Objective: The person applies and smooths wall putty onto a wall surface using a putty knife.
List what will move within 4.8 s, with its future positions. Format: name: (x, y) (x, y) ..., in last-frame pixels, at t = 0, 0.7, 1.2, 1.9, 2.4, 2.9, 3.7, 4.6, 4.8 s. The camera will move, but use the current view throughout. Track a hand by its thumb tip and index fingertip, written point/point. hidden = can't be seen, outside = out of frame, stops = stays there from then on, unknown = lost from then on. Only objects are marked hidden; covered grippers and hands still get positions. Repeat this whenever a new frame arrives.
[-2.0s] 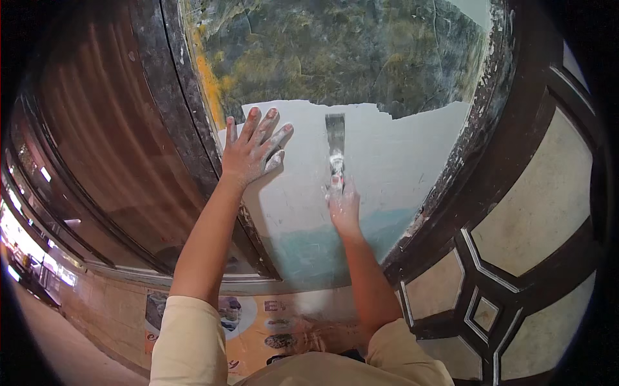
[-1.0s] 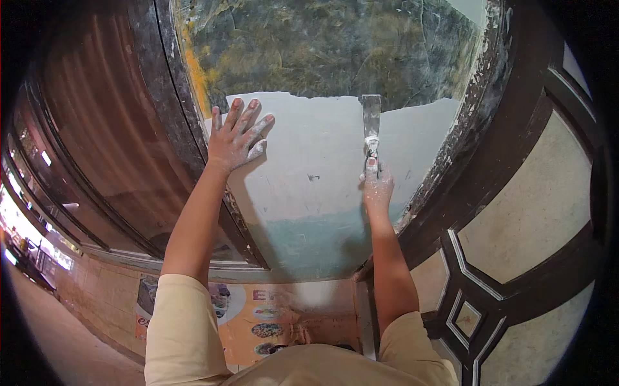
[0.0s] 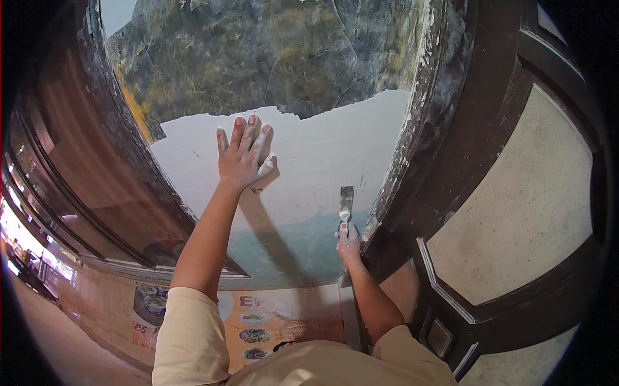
putty knife with red and black handle: (345, 211) (365, 193) (352, 231) (334, 210) (366, 199) (365, 201) (373, 154) (333, 201) (317, 155)
right hand: (343, 225)/(341, 226) (363, 209)/(361, 213) (353, 237)/(349, 241) (340, 226)/(342, 230) (360, 214)/(360, 217) (361, 217)/(357, 220) (367, 185)/(365, 185) (333, 219)/(332, 219) (319, 190)/(324, 191)

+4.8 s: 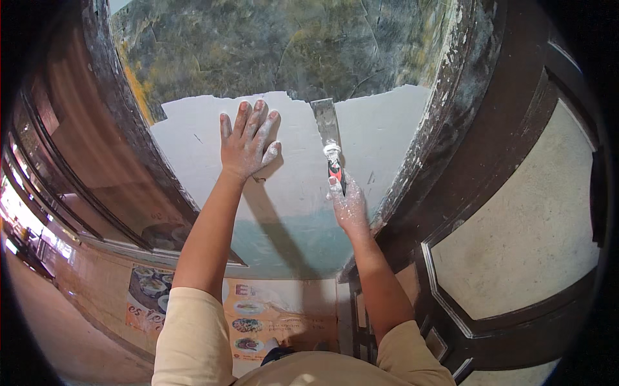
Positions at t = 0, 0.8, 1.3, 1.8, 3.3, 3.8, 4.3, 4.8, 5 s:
putty knife with red and black handle: (331, 147) (312, 189) (309, 170) (321, 153) (311, 156) (312, 156) (313, 157) (324, 178) (337, 157)
left hand: (276, 142)/(274, 113) (223, 134)/(224, 109) (223, 138)/(222, 111) stops
right hand: (330, 184)/(335, 185) (313, 209)/(312, 213) (306, 198)/(309, 202) (312, 190)/(316, 192) (305, 187)/(309, 190) (308, 185)/(308, 194) (308, 188)/(309, 195) (318, 198)/(318, 205) (331, 186)/(332, 191)

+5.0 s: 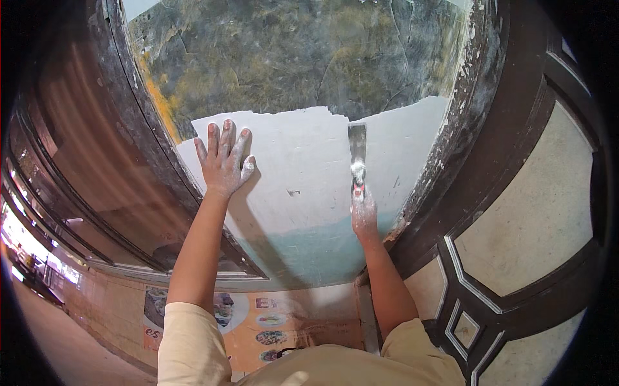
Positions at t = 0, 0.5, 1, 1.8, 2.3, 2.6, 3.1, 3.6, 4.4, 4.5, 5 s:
putty knife with red and black handle: (358, 165) (366, 150) (368, 158) (350, 206) (359, 173) (358, 186) (367, 189) (371, 196) (382, 159) (386, 193) (368, 200)
right hand: (355, 193)/(355, 197) (364, 183)/(362, 186) (366, 192)/(365, 197) (350, 218)/(346, 224) (354, 200)/(355, 201) (354, 206)/(350, 213) (363, 209)/(361, 211) (371, 212)/(367, 219) (381, 189)/(380, 191) (379, 211)/(380, 212) (375, 229)/(374, 226)

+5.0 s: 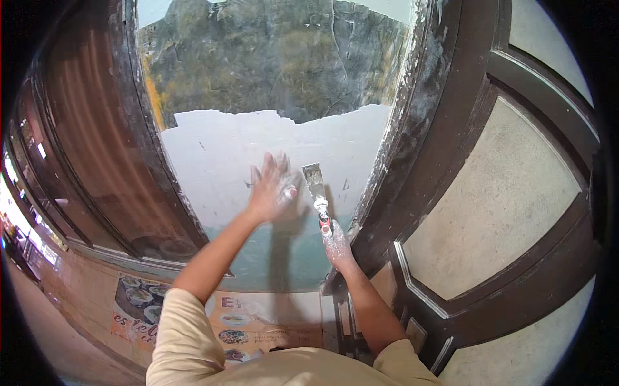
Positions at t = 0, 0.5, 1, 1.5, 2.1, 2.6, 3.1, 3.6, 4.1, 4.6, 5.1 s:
putty knife with red and black handle: (319, 201) (240, 207) (199, 186) (198, 169) (184, 166) (185, 169) (184, 153) (181, 156) (215, 215) (210, 201) (200, 174)
left hand: (291, 190)/(291, 169) (242, 222)/(235, 219) (196, 198)/(197, 199) (197, 173)/(204, 178) (182, 172)/(193, 180) (184, 174)/(192, 182) (183, 165)/(191, 172) (181, 167)/(190, 175) (214, 215)/(220, 217) (207, 206)/(213, 205) (195, 185)/(200, 186)
right hand: (323, 227)/(324, 225) (286, 227)/(292, 217) (258, 118)/(251, 94) (265, 120)/(254, 98) (270, 118)/(259, 97) (272, 119)/(260, 98) (277, 118)/(265, 96) (282, 119)/(272, 95) (283, 122)/(276, 97) (282, 123)/(276, 98) (278, 123)/(273, 98)

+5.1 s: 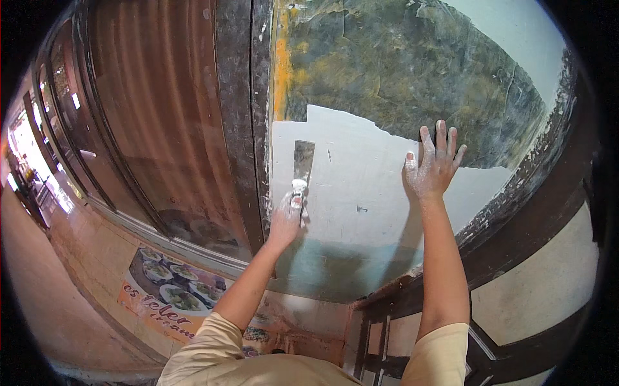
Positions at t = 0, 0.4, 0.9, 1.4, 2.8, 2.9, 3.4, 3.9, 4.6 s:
putty knife with red and black handle: (300, 180) (293, 162) (293, 152) (295, 154) (331, 156) (335, 167) (337, 160) (315, 197) (311, 194)
left hand: (294, 193)/(294, 193) (294, 177)/(296, 184) (294, 173)/(296, 178) (294, 175)/(298, 179) (332, 178)/(332, 184) (333, 189)/(333, 195) (334, 182)/(336, 190) (311, 212)/(312, 222) (305, 211)/(305, 219)

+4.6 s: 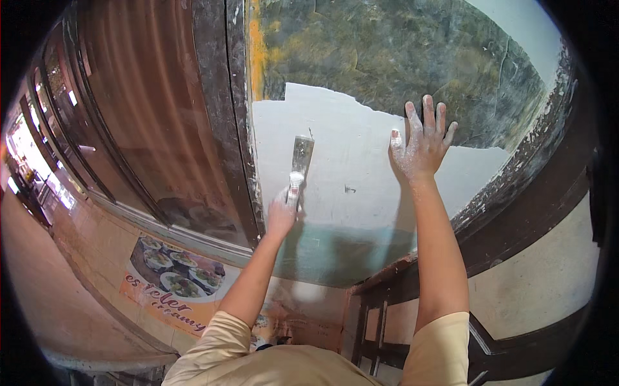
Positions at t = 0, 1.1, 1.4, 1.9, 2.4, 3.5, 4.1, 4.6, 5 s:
putty knife with red and black handle: (297, 175) (313, 233) (329, 190) (315, 219) (358, 221) (396, 177) (427, 178) (447, 172) (446, 167)
left hand: (291, 192)/(292, 201) (310, 239)/(310, 247) (324, 205)/(320, 214) (309, 232)/(307, 242) (347, 235)/(345, 247) (326, 148)/(340, 123) stops

